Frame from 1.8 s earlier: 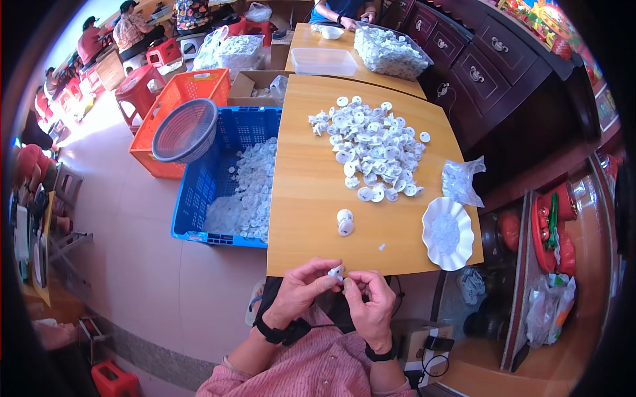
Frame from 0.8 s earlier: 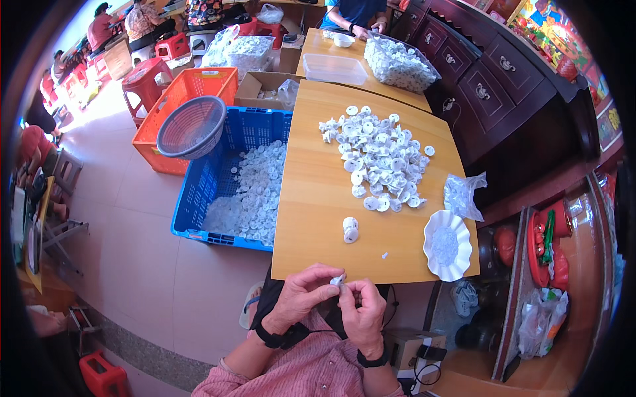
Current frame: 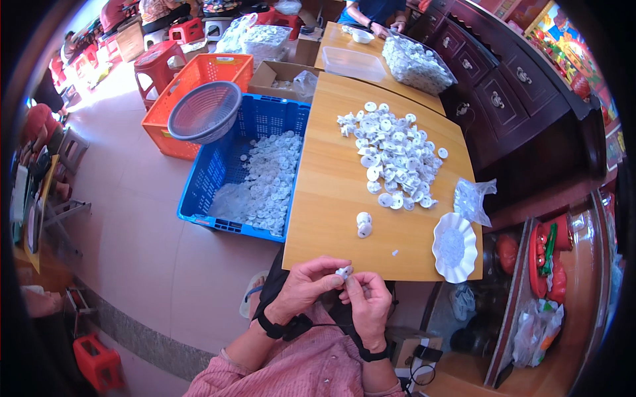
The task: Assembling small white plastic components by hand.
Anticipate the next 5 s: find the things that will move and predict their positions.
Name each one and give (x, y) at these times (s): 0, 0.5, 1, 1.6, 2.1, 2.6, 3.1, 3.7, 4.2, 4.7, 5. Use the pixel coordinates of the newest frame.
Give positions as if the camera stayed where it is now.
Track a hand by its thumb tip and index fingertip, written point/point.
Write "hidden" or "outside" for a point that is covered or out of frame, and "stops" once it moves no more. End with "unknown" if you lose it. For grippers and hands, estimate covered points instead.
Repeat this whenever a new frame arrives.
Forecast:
white round plastic cap: (344, 272) (259, 218) hidden hidden hidden hidden hidden hidden hidden hidden hidden
white round plastic cap: (365, 229) (365, 229) (365, 229) (362, 230) (356, 256) (357, 262) (357, 270) (353, 271) (356, 274) stops
tiny translucent plastic insert: (395, 252) (395, 252) (395, 253) (385, 266) (381, 271) (376, 277) (363, 276) (362, 279) (363, 277) hidden hidden
left hand: (339, 278)/(346, 264) (251, 216)/(255, 209) (295, 227)/(292, 214) (356, 236)/(353, 230) (353, 257)/(349, 254) (344, 263)/(353, 250) (349, 274)/(357, 256) (344, 274)/(353, 258) (346, 280)/(355, 262) (348, 284)/(354, 265) (350, 287)/(355, 267)
right hand: (350, 279)/(351, 280) (359, 279)/(360, 280) (395, 268)/(399, 259) (375, 285)/(383, 271) (382, 284)/(383, 281) (382, 277)/(386, 272) (366, 278)/(368, 275) stops

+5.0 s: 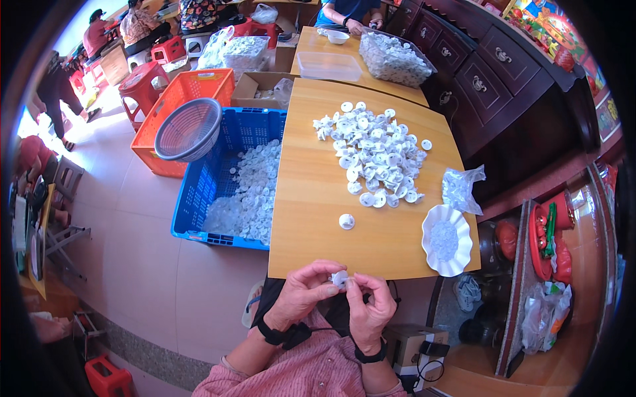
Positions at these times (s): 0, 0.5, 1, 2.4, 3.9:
left hand: (335, 289)/(339, 269) (335, 291)/(337, 271) (334, 295)/(337, 274) (332, 296)/(335, 278) (246, 224)/(240, 215)
right hand: (351, 282)/(357, 277) (349, 283)/(355, 278) (344, 286)/(350, 283) (343, 288)/(346, 288) (406, 267)/(407, 268)

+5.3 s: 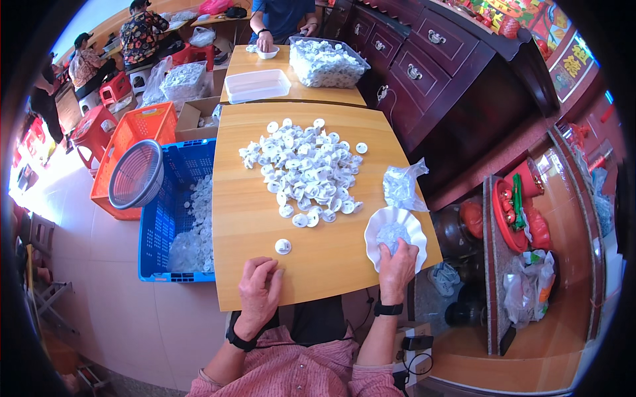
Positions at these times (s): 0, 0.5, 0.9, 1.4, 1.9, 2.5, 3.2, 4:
pinch of translucent plastic inserts: hidden (395, 240) (352, 262) (322, 267) stops
right hand: (388, 247)/(397, 243) (393, 245)/(397, 243) (356, 252)/(359, 251) (332, 262)/(333, 260) (349, 262)/(349, 257) (343, 265)/(346, 259) (387, 247)/(395, 236) (388, 247)/(397, 239)

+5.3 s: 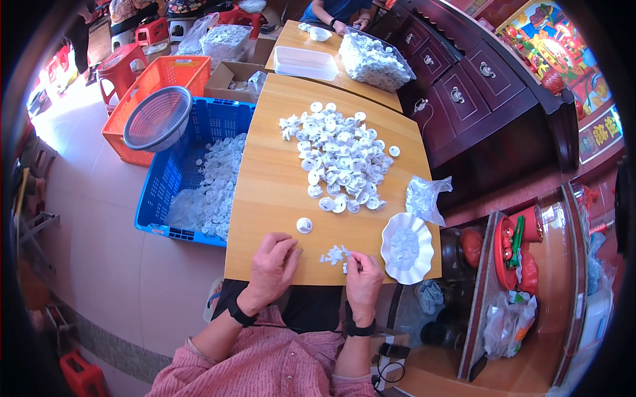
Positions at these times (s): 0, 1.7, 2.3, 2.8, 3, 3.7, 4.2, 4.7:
white round plastic cap: (304, 225) (304, 225) (303, 223) (303, 229) (301, 233) (296, 248) (286, 247) (283, 247)
pinch of translucent plastic inserts: (347, 258) (347, 256) (353, 257) (356, 258) (358, 259) (361, 258) stops
left hand: (297, 252)/(294, 244) (297, 253)/(295, 243) (304, 242)/(309, 220) (306, 241)/(307, 233) (303, 243)/(304, 234) (296, 253)/(295, 241) (283, 249)/(288, 241) (280, 249)/(284, 241)
right hand: (350, 258)/(352, 254) (349, 268)/(346, 262) (359, 270)/(355, 262) (366, 273)/(363, 262) (368, 274)/(366, 261) (366, 273)/(365, 256) (366, 278)/(364, 263) (362, 288)/(363, 273)

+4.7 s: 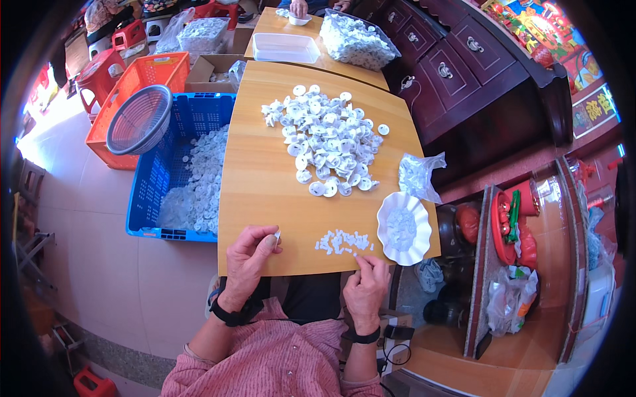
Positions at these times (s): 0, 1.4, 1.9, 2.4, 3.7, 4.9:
white round plastic cap: (276, 237) (288, 253) (296, 259) stops
tiny translucent plastic insert: (355, 255) (319, 263) (314, 262) (304, 268) (297, 269) hidden
left hand: (273, 240)/(277, 231) (270, 245)/(288, 241) (280, 254)/(294, 245) (282, 259)/(295, 250) (288, 266)/(297, 253) (286, 265)/(294, 253)
right hand: (361, 273)/(360, 257) (323, 263)/(323, 258) (321, 265)/(321, 259) (307, 271)/(308, 266) (302, 271)/(305, 270) (301, 268)/(304, 272)

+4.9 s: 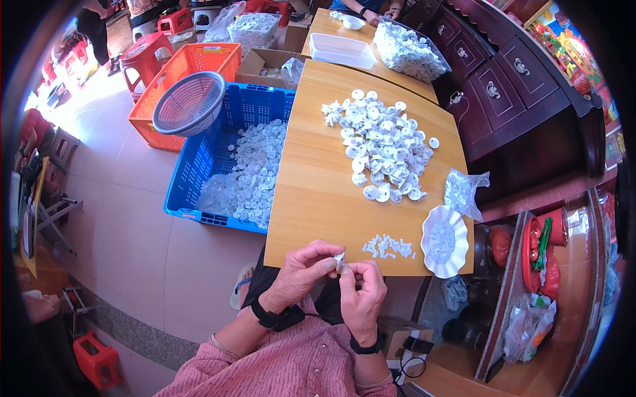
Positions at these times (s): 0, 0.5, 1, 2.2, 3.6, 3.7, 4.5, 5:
white round plastic cap: (371, 193) (371, 193) (371, 193) (371, 193) (373, 194) (372, 193) (354, 247) (350, 258)
tiny translucent plastic insert: hidden hidden hidden (393, 257) (393, 257) (393, 257) (388, 272) (384, 271)
left hand: (333, 262)/(342, 252) (336, 263)/(344, 253) (338, 262)/(346, 252) (326, 258)/(334, 247) (374, 204)/(374, 187) (370, 204)/(370, 190) (348, 242)/(345, 243) (351, 260)/(352, 255)
right hand: (347, 267)/(350, 271) (347, 268)/(351, 271) (348, 267)/(352, 269) (341, 262)/(340, 264) (392, 270)/(394, 267) (392, 268)/(395, 262) (387, 280)/(391, 272) (381, 273)/(384, 274)

